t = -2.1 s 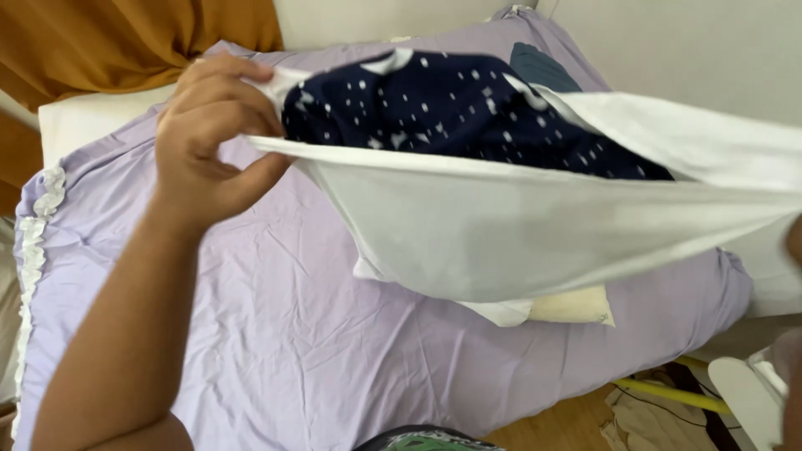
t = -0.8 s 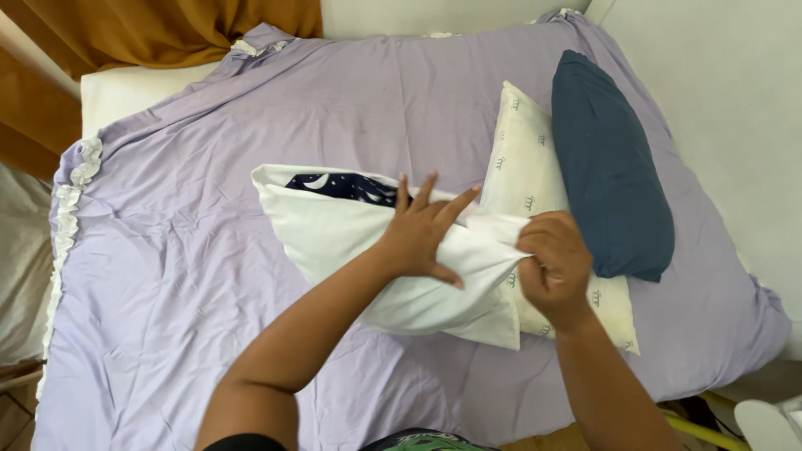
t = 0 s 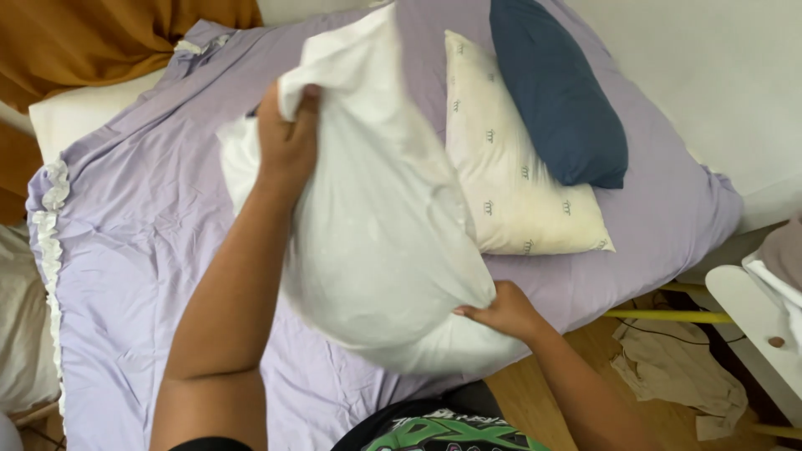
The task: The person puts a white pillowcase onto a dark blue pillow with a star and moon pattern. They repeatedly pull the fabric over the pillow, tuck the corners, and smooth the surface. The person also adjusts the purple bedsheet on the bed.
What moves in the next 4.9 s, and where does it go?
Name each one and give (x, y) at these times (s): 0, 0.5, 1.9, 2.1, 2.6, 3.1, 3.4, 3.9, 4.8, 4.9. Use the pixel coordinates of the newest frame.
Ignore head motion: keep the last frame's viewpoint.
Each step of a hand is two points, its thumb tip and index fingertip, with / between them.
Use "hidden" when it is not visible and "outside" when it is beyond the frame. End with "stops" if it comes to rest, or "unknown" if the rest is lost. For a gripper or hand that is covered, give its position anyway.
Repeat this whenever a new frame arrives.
white pillowcase with navy star pillow inside: (373, 219) (494, 159) (518, 134) stops
left hand: (324, 90)/(334, 95) (332, 97)/(335, 83) (264, 335)/(266, 321) (242, 369)/(243, 354) (220, 415)/(222, 394) (192, 416)/(193, 391) (129, 420)/(131, 394) (99, 394)/(101, 366) (49, 395)/(46, 372) (53, 396)/(46, 378)
right hand: (459, 316)/(467, 286) (585, 220)/(591, 205) (355, 362)/(366, 322) (349, 387)/(358, 353) (372, 425)/(384, 374) (334, 424)/(354, 370) (258, 430)/(288, 382) (186, 431)/(213, 381) (210, 396)/(243, 348) (202, 391)/(232, 342)

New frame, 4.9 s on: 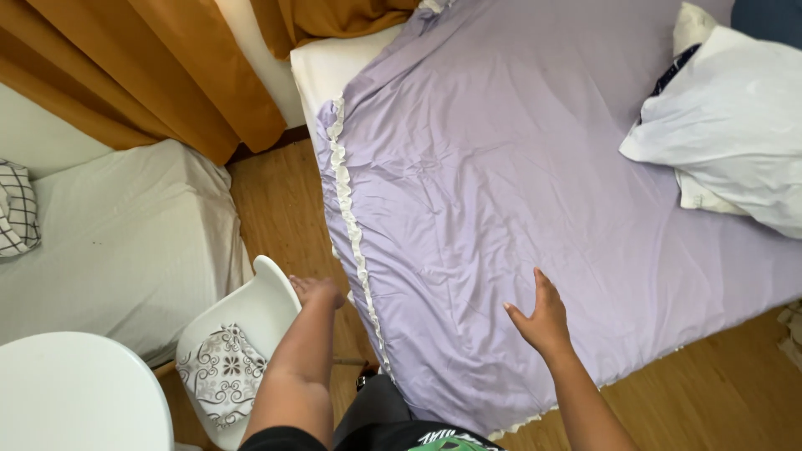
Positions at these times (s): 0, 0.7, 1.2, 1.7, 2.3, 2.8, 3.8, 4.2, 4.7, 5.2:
purple bedsheet with white ruffles: (533, 200) (533, 200) (533, 200) (533, 200) (533, 200) (533, 141) (493, 130) (517, 137) (460, 99) (492, 135)
left hand: (334, 294)/(319, 280) (339, 320)/(333, 276) (333, 273)/(318, 246) (345, 170)/(340, 149) (341, 124)/(336, 115) (377, 116)/(371, 125) (302, 87)/(316, 99) (362, 84)/(368, 89) (279, 36)/(270, 11) (339, 84)/(333, 88)
right hand: (507, 305)/(540, 268) (444, 287)/(459, 237) (436, 250)/(456, 202) (394, 170)/(403, 131) (393, 161)/(406, 124) (389, 174)/(416, 133) (389, 182)/(412, 142) stops

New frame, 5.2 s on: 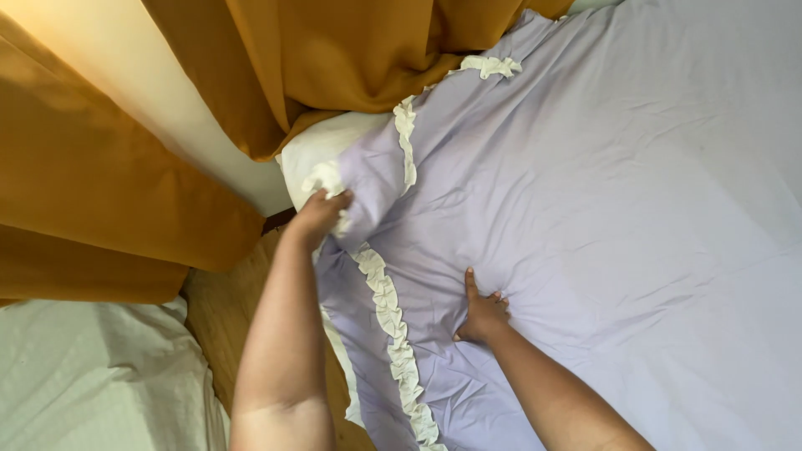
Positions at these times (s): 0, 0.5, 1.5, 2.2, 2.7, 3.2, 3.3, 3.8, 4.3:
purple bedsheet with white ruffles: (583, 232) (619, 256) (630, 286) (630, 278) (580, 242) (568, 251) (564, 249) (549, 221) (551, 219)
left hand: (349, 197)/(333, 192) (452, 303)/(456, 287) (536, 328)/(553, 304) (499, 287)/(523, 274) (240, 132)/(204, 87) (341, 192)/(344, 152) (348, 198)/(332, 154) (357, 205)/(319, 132) (293, 144)/(281, 146)
right hand: (453, 340)/(472, 268) (454, 346)/(476, 287) (445, 357)/(463, 293) (433, 351)/(460, 294) (434, 353)/(455, 279) (440, 354)/(459, 277) (447, 346)/(460, 279) (447, 243)/(469, 214) (444, 247)/(462, 216)

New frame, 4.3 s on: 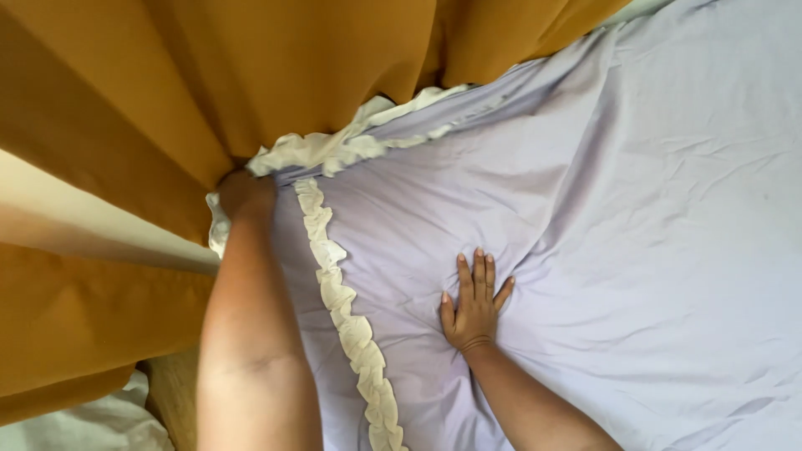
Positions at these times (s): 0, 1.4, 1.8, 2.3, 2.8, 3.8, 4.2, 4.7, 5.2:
purple bedsheet with white ruffles: (570, 244) (548, 240) (538, 251) (545, 255) (534, 254) (555, 210) (557, 227) (543, 224) (537, 246)
left hand: (264, 176)/(252, 178) (372, 162)/(345, 140) (315, 214)/(295, 188) (262, 210)/(250, 207) (371, 288)/(320, 252) (365, 281)/(309, 255) (369, 283)/(311, 256) (369, 276)/(313, 248) (358, 277)/(307, 249)
right hand: (446, 292)/(465, 254) (433, 282)/(451, 246) (433, 287)/(452, 251) (432, 286)/(448, 247) (429, 286)/(445, 249) (390, 147)/(400, 126) (389, 157)/(402, 133) (297, 221)/(304, 197) (265, 229)/(286, 217)

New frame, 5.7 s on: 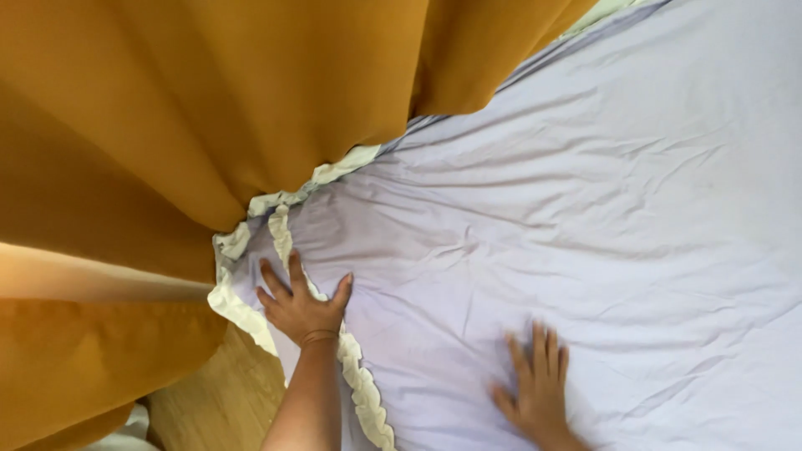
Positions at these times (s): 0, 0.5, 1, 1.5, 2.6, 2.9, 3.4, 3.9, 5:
purple bedsheet with white ruffles: (570, 251) (570, 251) (570, 251) (635, 267) (705, 349) (775, 416) outside outside outside
left hand: (352, 278)/(295, 254) (347, 289)/(287, 266) (354, 369)/(320, 345) (367, 404)/(347, 372) outside outside outside outside outside
right hand: (486, 370)/(507, 327) (494, 400)/(510, 356) (522, 362)/(537, 316) (535, 367)/(549, 317) outside outside outside outside outside

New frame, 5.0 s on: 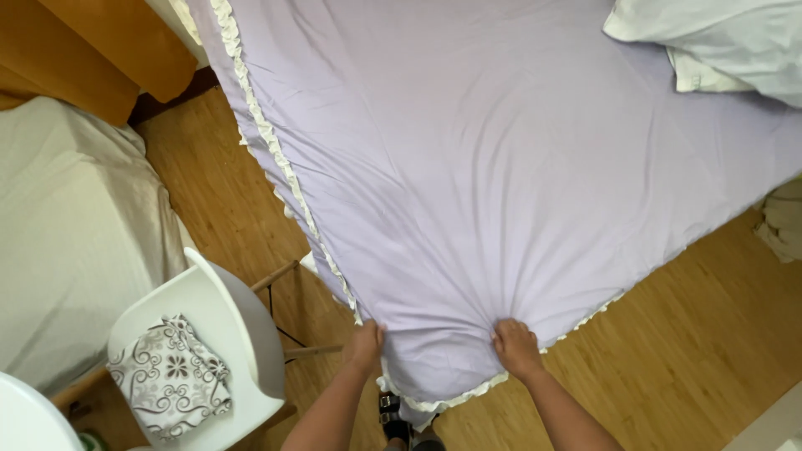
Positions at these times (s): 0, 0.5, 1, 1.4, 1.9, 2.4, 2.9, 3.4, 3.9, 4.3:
purple bedsheet with white ruffles: (482, 157) (467, 160) (488, 161) (502, 160) (515, 144) (426, 92) stops
left hand: (383, 326)/(374, 332) (390, 362)/(376, 354) (390, 401)/(384, 376) (408, 380)/(402, 378) (458, 366)/(449, 349) (495, 314)/(492, 298) (688, 224)/(690, 203) outside outside outside
right hand: (492, 335)/(499, 331) (489, 345)/(485, 361) (506, 361)/(507, 363) (518, 322)/(518, 321) (547, 359)/(551, 345) (626, 311)/(626, 300) (758, 275)/(754, 265) outside outside outside

